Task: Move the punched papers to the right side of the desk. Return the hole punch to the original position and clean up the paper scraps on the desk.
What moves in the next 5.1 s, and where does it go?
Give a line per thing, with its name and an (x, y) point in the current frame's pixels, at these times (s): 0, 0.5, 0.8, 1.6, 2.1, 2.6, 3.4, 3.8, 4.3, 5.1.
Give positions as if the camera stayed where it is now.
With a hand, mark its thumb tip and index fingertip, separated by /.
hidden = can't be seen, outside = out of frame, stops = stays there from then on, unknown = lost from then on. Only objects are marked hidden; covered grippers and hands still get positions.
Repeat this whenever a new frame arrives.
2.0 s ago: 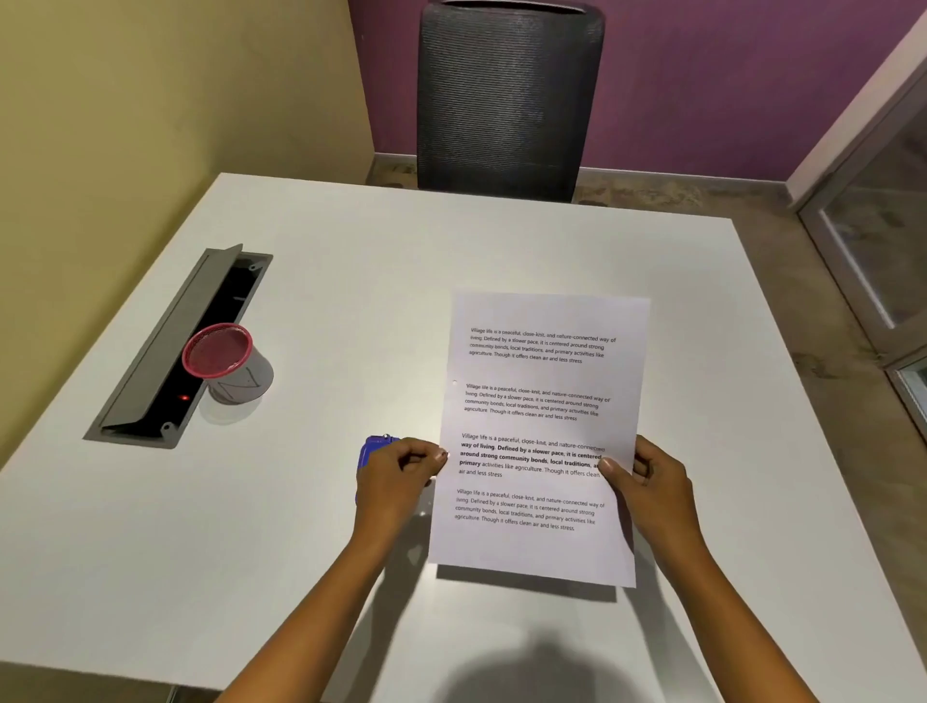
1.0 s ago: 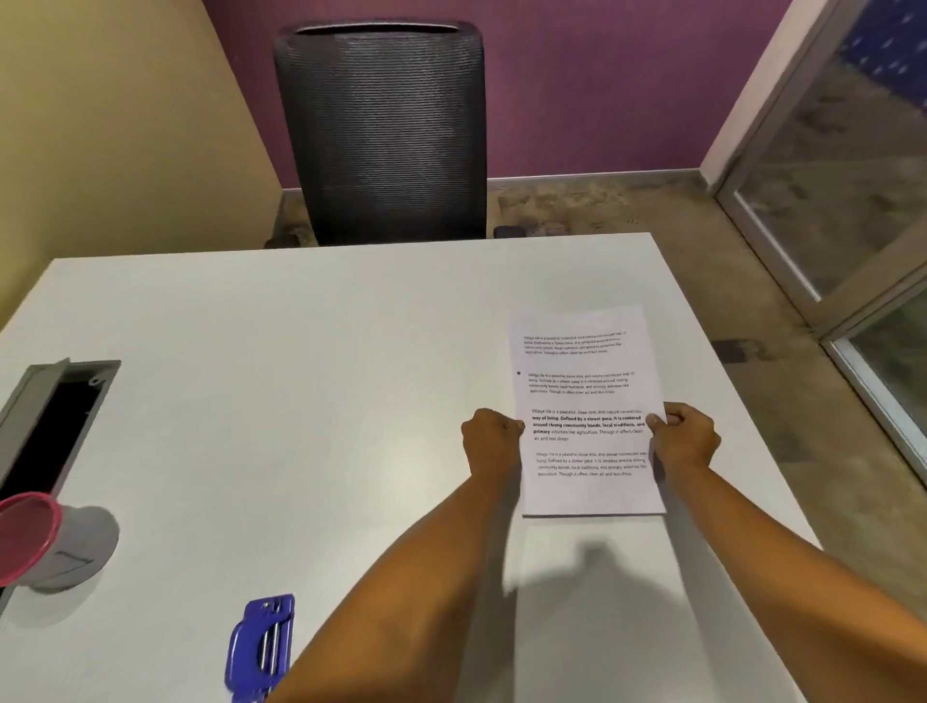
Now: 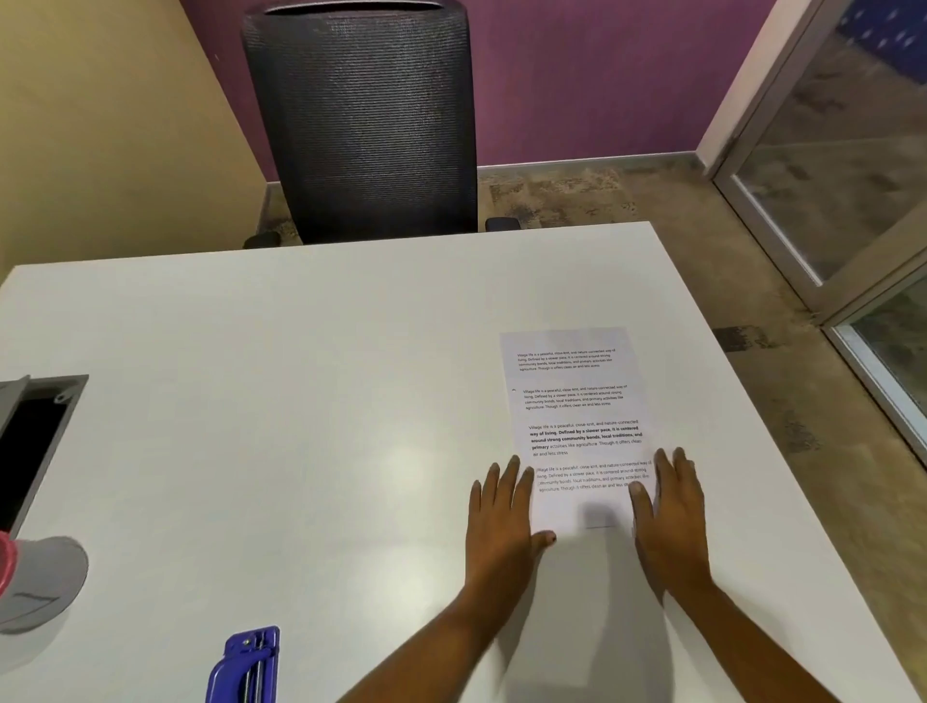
blue hole punch: (243, 674) (243, 674) (243, 674) (243, 674) (249, 688) outside outside outside stops
left hand: (555, 551)/(524, 486) (559, 542)/(538, 487) (521, 540)/(506, 486) outside outside outside outside outside outside outside
right hand: (635, 483)/(661, 453) (647, 491)/(666, 462) (649, 509)/(669, 477) outside/(499, 690) outside/(483, 698) outside/(482, 696) outside/(478, 699) outside outside outside

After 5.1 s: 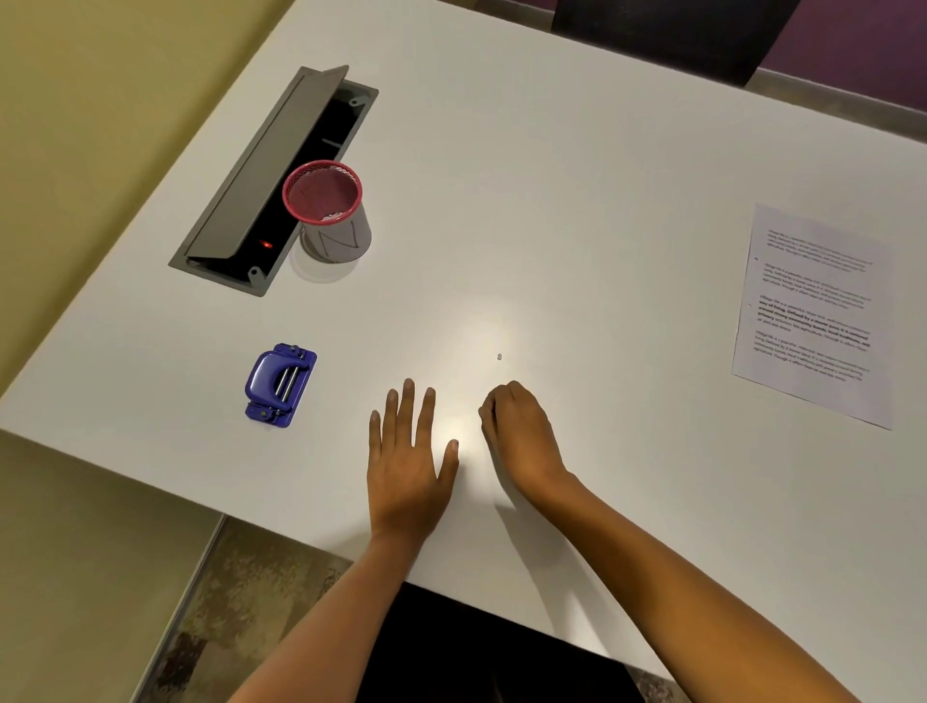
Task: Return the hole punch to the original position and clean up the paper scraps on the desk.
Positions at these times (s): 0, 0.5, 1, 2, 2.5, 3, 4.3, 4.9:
right hand: (491, 404)/(492, 409) (488, 404)/(484, 408) (491, 405)/(485, 407) (521, 370)/(514, 366) (518, 360)/(505, 363) (538, 359)/(522, 350) (534, 353)/(533, 366) (518, 362)/(517, 365)

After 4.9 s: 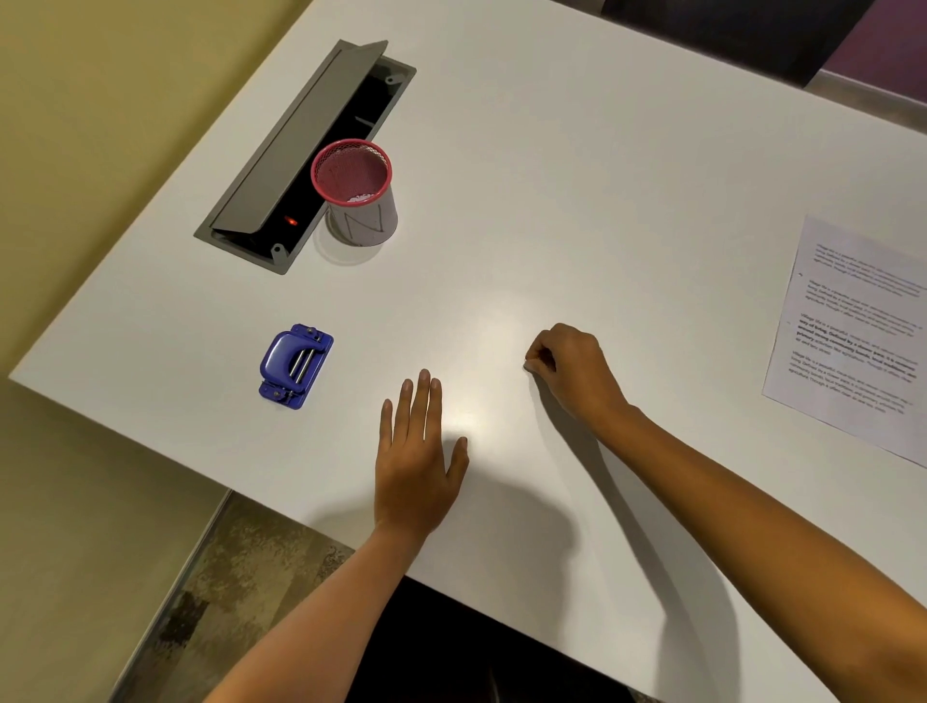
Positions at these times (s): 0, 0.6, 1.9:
right hand: (538, 363)/(537, 366) (550, 354)/(554, 351) (363, 149)/(358, 152)

